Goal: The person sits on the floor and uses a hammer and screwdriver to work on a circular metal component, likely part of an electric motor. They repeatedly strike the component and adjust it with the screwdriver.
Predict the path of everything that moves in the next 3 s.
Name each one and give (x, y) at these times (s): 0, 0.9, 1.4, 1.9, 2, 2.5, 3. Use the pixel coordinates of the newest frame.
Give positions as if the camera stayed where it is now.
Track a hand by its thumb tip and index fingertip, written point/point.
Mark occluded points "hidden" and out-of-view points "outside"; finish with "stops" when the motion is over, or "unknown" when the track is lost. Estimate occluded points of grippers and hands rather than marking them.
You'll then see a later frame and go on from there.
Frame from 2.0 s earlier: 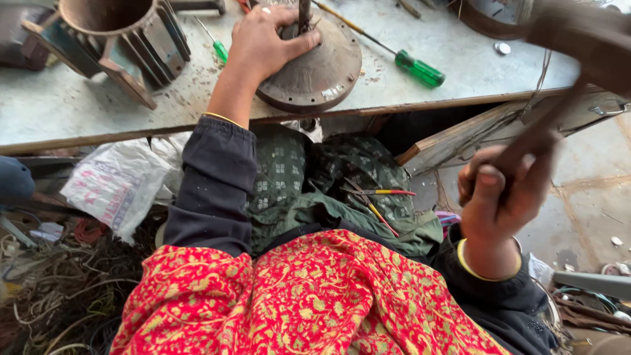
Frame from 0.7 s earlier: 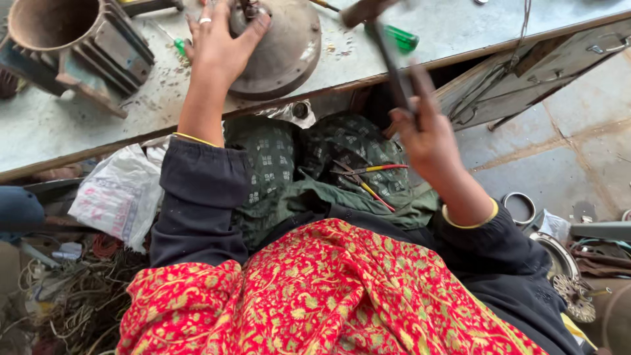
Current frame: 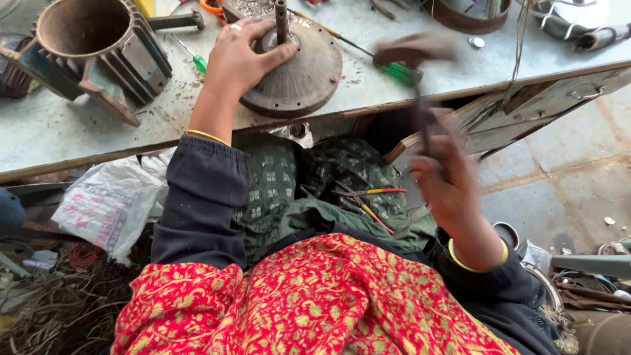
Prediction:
claw hammer: (422, 110) (416, 87) (440, 77) (401, 87) (409, 83) (471, 76) (592, 101)
round metal motor cover with shaft: (291, 67) (291, 61) (289, 62) (293, 55) (294, 59) stops
left hand: (292, 52)/(272, 21) (292, 50)/(266, 17) (287, 39)/(252, 24) (294, 36)/(271, 12) (294, 40)/(271, 15) (298, 45)/(277, 15) (295, 48)/(272, 25)
right hand: (423, 155)/(429, 137) (410, 137)/(412, 112) (418, 132)/(445, 93) (408, 143)/(426, 99) (409, 138)/(425, 96) (416, 108)/(433, 82) (575, 122)/(541, 109)

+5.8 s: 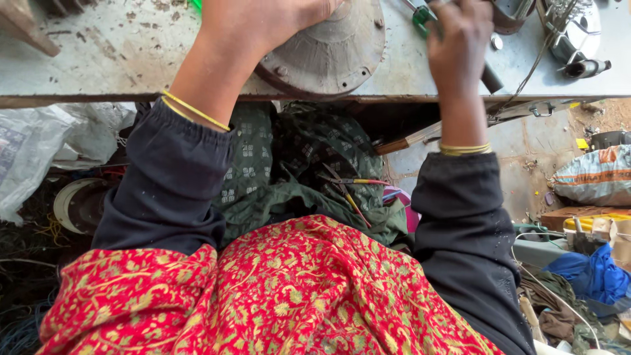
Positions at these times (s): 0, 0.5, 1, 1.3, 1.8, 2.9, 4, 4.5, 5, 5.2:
claw hammer: (483, 67) (469, 24) stops
small green screwdriver: (195, 4) outside outside (388, 118) (419, 88) (395, 54) (370, 120) (361, 117) (422, 91) (425, 76)
right hand: (427, 28)/(432, 10) (411, 32)/(406, 19) (435, 84)/(437, 69) (447, 117)/(414, 93) (428, 96)/(434, 67) (410, 86)/(410, 53) (385, 137)/(379, 107) (377, 131)/(371, 101) (423, 99)/(430, 68) (435, 85)/(444, 61)

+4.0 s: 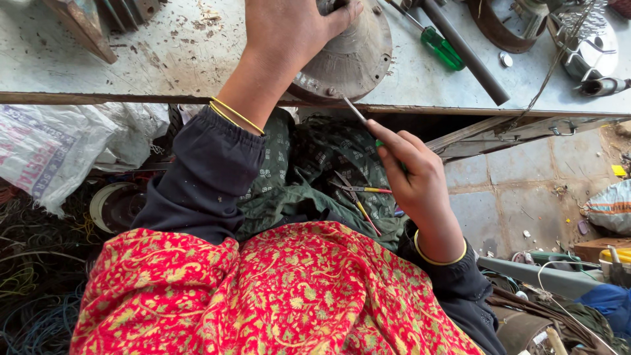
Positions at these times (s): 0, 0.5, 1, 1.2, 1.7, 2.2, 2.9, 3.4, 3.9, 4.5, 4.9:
round metal motor cover with shaft: hidden hidden (340, 46) (337, 43) (330, 50) (334, 52) (323, 47) (323, 46) (318, 44) (322, 51) (323, 43)
small green screwdriver: (373, 136) (364, 133) (422, 110) (424, 96) (409, 107) (391, 107) (386, 77) (385, 75) (381, 54) (417, 106) (396, 66)
right hand: (382, 149)/(376, 121) (374, 143)/(368, 116) (417, 115)/(422, 87) (428, 103)/(436, 81) (427, 116)/(424, 98) (406, 127)/(409, 104) (396, 113)/(399, 80) (390, 115)/(393, 78) (398, 98)/(395, 67) (409, 101)/(412, 74) (405, 94)/(405, 73)

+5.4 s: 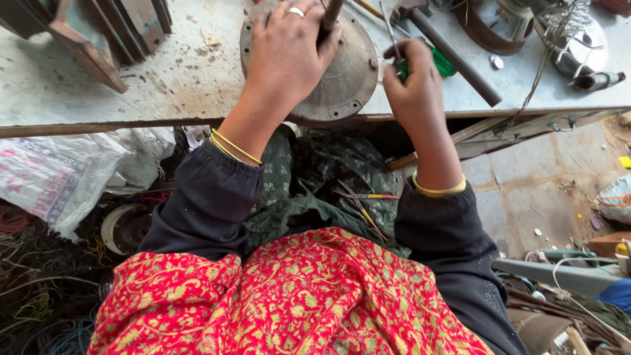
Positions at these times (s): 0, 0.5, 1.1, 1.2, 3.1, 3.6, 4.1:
small green screwdriver: (399, 61) (412, 68) (449, 152) (444, 153) (361, 149) (399, 138) (407, 98)
left hand: (336, 31)/(320, 16) (339, 34)/(322, 14) (352, 53)/(315, 0) (342, 57)/(311, 3) unknown
right hand: (379, 66)/(391, 51) (406, 81)/(411, 72) (437, 155)/(446, 126) (432, 157)/(441, 127) (368, 156)/(355, 130) (384, 139)/(390, 111) (398, 101)/(400, 80)

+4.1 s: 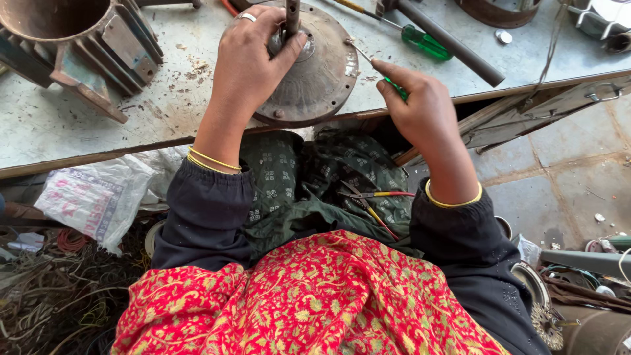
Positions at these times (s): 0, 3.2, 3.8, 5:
claw hammer: (446, 37) (446, 37) (430, 25) (519, 129)
small green screwdriver: (388, 80) (330, 158) (334, 19) (334, 19)
left hand: (303, 36)/(287, 23) (299, 47)/(282, 21) (303, 26)/outside unknown
right hand: (381, 85)/(380, 62) (333, 158)/(334, 126) (408, 36)/outside (409, 160)/(421, 147)

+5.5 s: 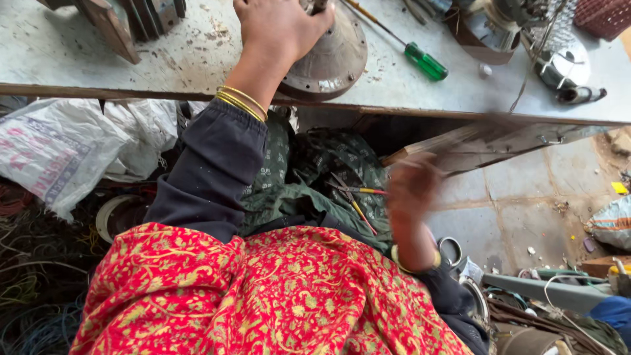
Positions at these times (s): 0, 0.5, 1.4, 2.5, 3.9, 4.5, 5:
claw hammer: (463, 148) (366, 110) (390, 136) (443, 119) (533, 181) (422, 134) (446, 137)
round metal motor cover with shaft: (315, 49) (316, 50) (317, 52) (320, 62) (317, 68) (318, 63) (311, 54)
right hand: (409, 160)/(413, 149) (381, 158)/(390, 144) (377, 170)/(397, 134) (417, 153)/(444, 123) (465, 188)/(469, 176) (411, 169)/(441, 138) (422, 165)/(455, 133)

